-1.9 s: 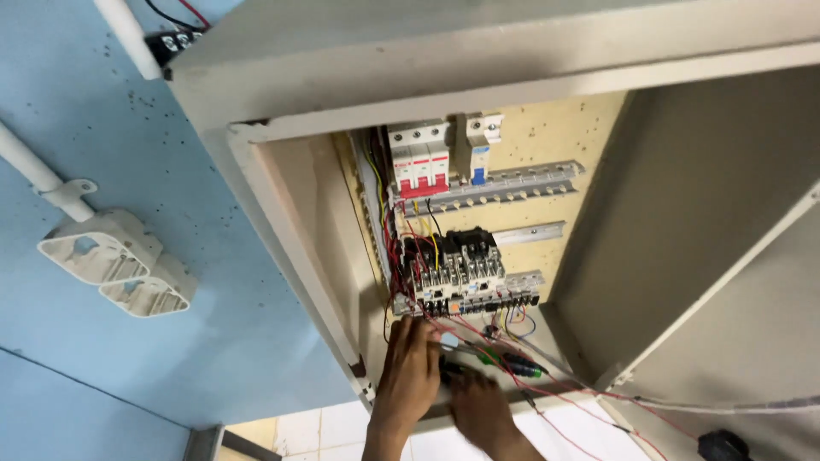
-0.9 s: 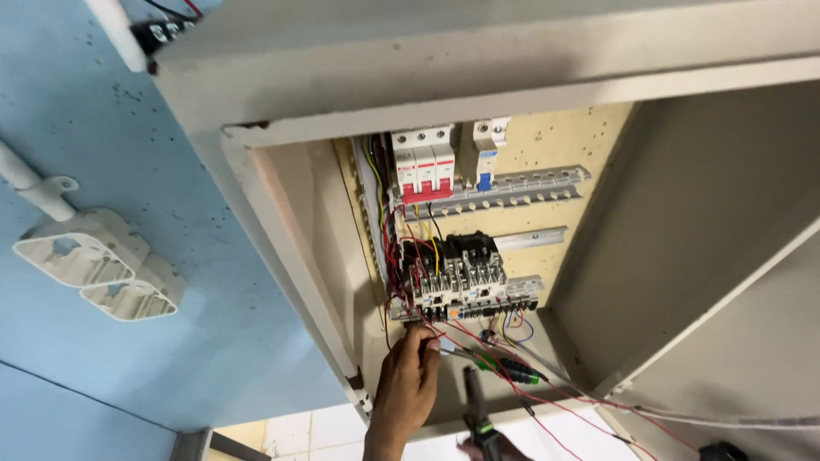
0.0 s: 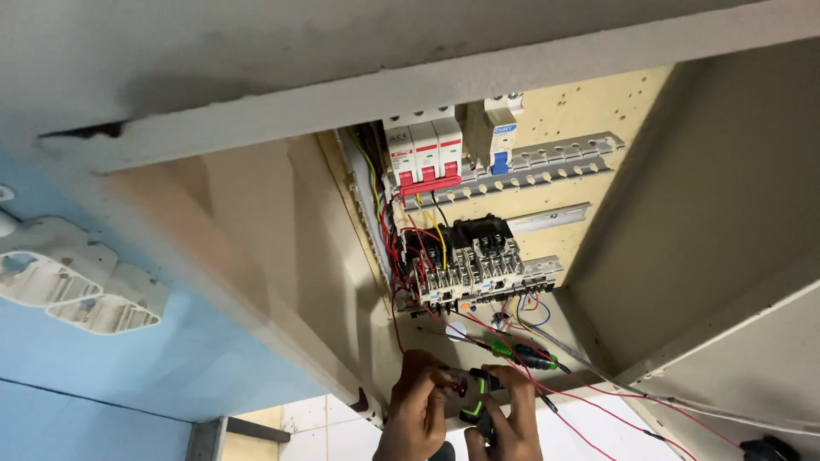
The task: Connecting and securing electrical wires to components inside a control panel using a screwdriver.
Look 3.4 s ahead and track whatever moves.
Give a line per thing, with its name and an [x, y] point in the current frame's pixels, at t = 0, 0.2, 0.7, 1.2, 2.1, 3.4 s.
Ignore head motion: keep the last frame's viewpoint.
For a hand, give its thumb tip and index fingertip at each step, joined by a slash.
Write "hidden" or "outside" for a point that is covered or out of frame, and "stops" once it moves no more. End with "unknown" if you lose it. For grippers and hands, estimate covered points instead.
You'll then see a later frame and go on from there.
black and green pliers: [475, 396] [474, 399] [479, 403] [480, 400] [476, 397] [536, 414]
thin red wire: [397, 336] [398, 335] [405, 331] [404, 323] [395, 323] [392, 356]
left hand: [431, 386]/[446, 388] [424, 390]/[445, 391] [444, 383]/[458, 386] [438, 377]/[456, 386] [449, 388]/[441, 393] [434, 372]/[437, 391]
right hand: [481, 418]/[478, 398] [477, 413]/[478, 402] [480, 417]/[480, 397] [489, 409]/[502, 400] [473, 409]/[470, 391] [500, 427]/[510, 421]

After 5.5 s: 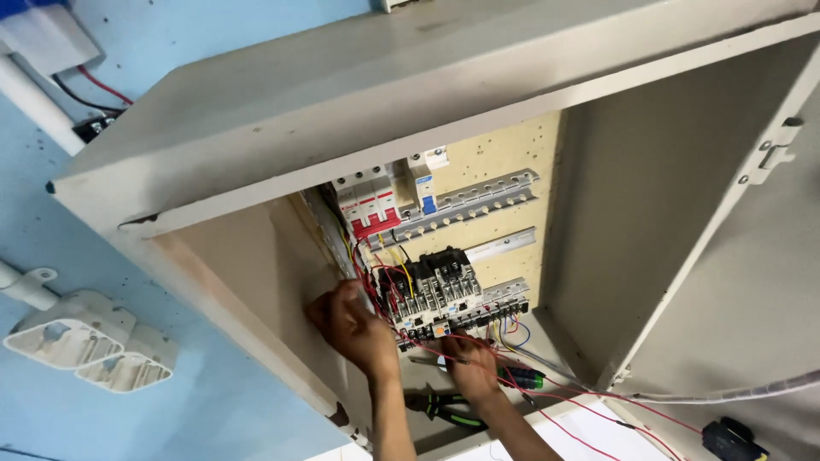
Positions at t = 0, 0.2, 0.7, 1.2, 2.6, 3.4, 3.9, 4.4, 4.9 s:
thin red wire: [374, 303] [372, 301] [367, 296] [370, 306] [357, 256] [346, 256] [373, 264] [367, 270] [360, 270]
left hand: [350, 298]/[358, 281] [336, 304]/[344, 289] [329, 299]/[344, 292] [332, 310]/[343, 299] [338, 265]/[347, 245] [338, 270]/[324, 248] [360, 285]/[354, 273] [356, 282]/[352, 273] [363, 283]/[358, 277]
right hand: [447, 353]/[444, 347] [437, 338]/[439, 356] [436, 352]/[435, 361] [421, 360]/[412, 350] [406, 365]/[399, 353] [358, 259]/[352, 247] [387, 257]/[381, 251] [383, 276]/[380, 269] [372, 274]/[374, 278]

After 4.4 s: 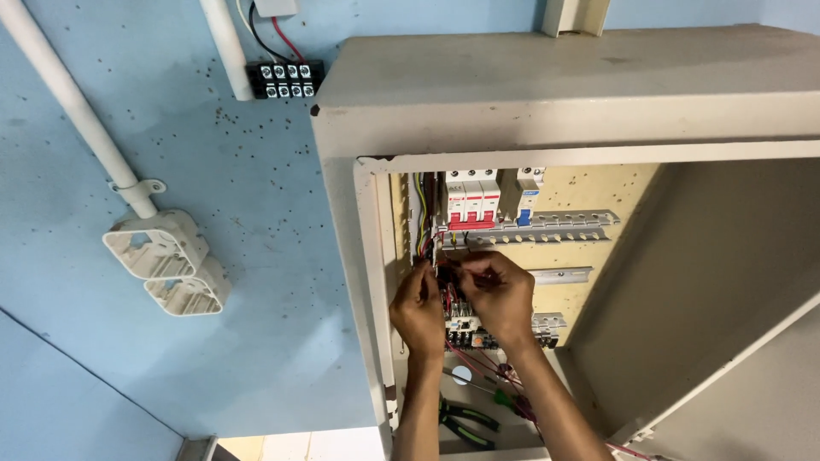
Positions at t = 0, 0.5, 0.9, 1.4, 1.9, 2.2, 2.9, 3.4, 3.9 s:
thin red wire: [443, 262] [435, 260] [431, 265] [428, 257] [449, 266] [451, 263] [451, 266] [445, 275] [450, 273]
left hand: [426, 271]/[427, 261] [433, 274]/[432, 267] [426, 279]/[424, 268] [431, 278]/[433, 266] [437, 286]/[437, 256] [439, 277]/[450, 258] [436, 283]/[449, 261] [433, 278]/[439, 270] [448, 275]/[451, 270]
right hand: [459, 271]/[460, 264] [445, 268]/[446, 272] [439, 266]/[441, 267] [434, 271]/[433, 262] [476, 277]/[471, 267] [453, 278]/[457, 266] [460, 283]/[456, 275] stops

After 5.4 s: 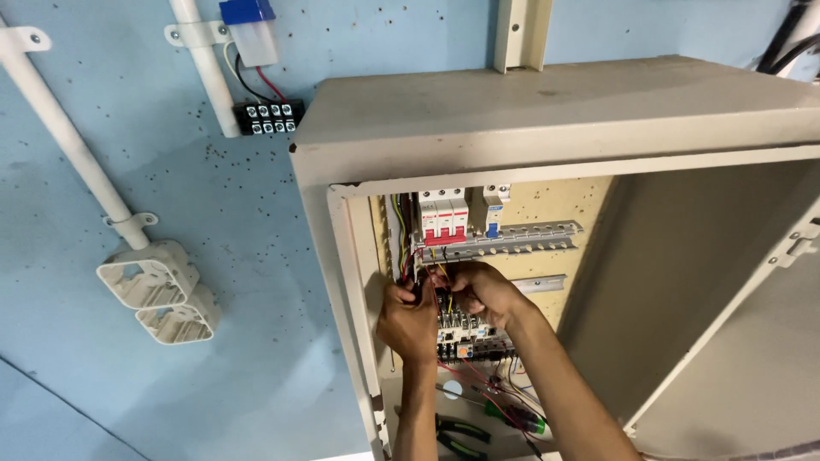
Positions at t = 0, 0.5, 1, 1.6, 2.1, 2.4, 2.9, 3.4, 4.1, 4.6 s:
thin red wire: [434, 271] [438, 273] [434, 273] [432, 274] [428, 271] [443, 278] [462, 270] stops
left hand: [427, 280]/[410, 300] [423, 282]/[418, 284] [416, 285]/[415, 279] [420, 285]/[415, 276] [416, 295]/[412, 282] [417, 305]/[418, 308] [459, 297]/[465, 269] [461, 280]/[461, 274] stops
right hand: [455, 290]/[450, 281] [464, 282]/[464, 277] [466, 276]/[458, 270] [460, 284]/[451, 277] [455, 278]/[449, 272] [455, 280]/[447, 275] [471, 280]/[465, 265] [473, 276]/[471, 268] [482, 264]/[480, 285] [476, 278]/[473, 276]

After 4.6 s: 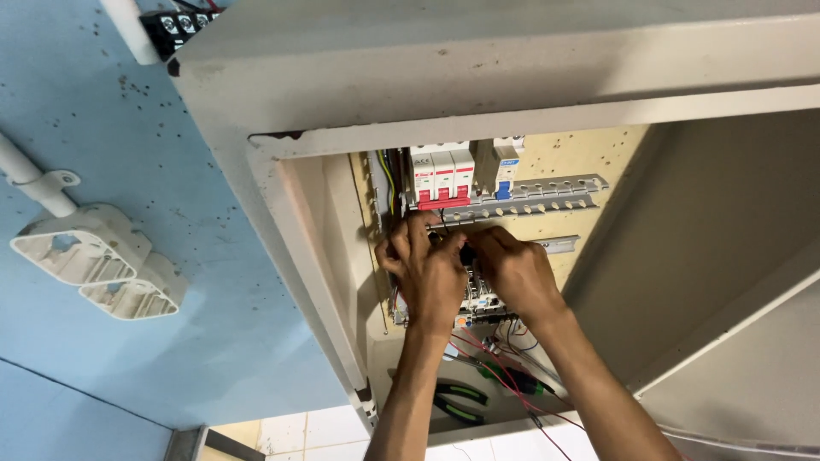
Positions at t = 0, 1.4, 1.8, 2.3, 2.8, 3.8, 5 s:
green and black screwdriver: [489, 370] [489, 370] [489, 370] [489, 370] [489, 370] [489, 370] outside
thin red wire: [464, 239] [432, 248] [439, 247] [448, 245] [450, 248] [453, 260] [453, 266]
left hand: [458, 248]/[463, 247] [411, 259]/[416, 250] [416, 255]/[429, 244] [431, 261]/[446, 244] [440, 253]/[440, 244] [428, 265]/[442, 244] [428, 267]/[432, 248]
right hand: [475, 250]/[471, 247] [466, 257]/[454, 249] [461, 258]/[451, 252] [462, 269]/[451, 255] [459, 263]/[451, 251] [505, 431]/[499, 404] outside

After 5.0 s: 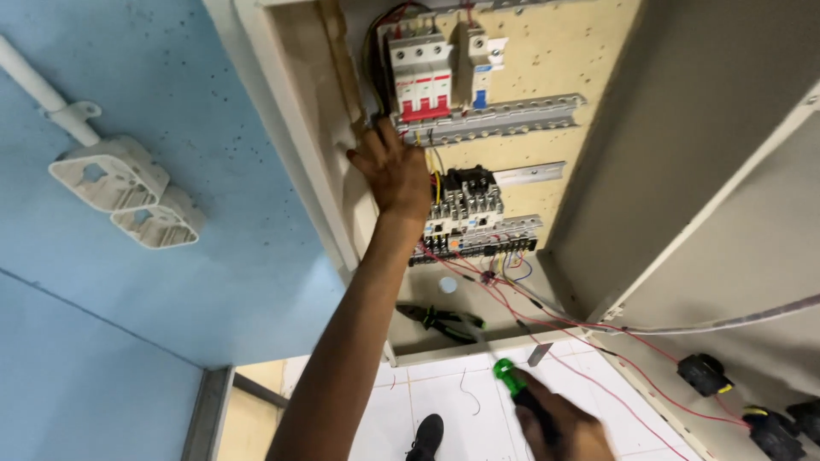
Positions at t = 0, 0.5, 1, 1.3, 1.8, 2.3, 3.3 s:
green and black screwdriver: [509, 376] [501, 300] [488, 291] [493, 290] [473, 284] [485, 285] [486, 282]
left hand: [409, 187]/[412, 169] [411, 187]/[415, 173] [411, 174]/[413, 165] [410, 172]/[411, 164] [412, 174]/[412, 165] [407, 170]/[409, 163] [424, 170]/[418, 164]
right hand: [521, 408]/[523, 364] [513, 340]/[515, 298] [502, 322]/[496, 288] [516, 314]/[512, 312] [465, 321]/[490, 291] [491, 320]/[496, 292] [492, 308]/[508, 293]

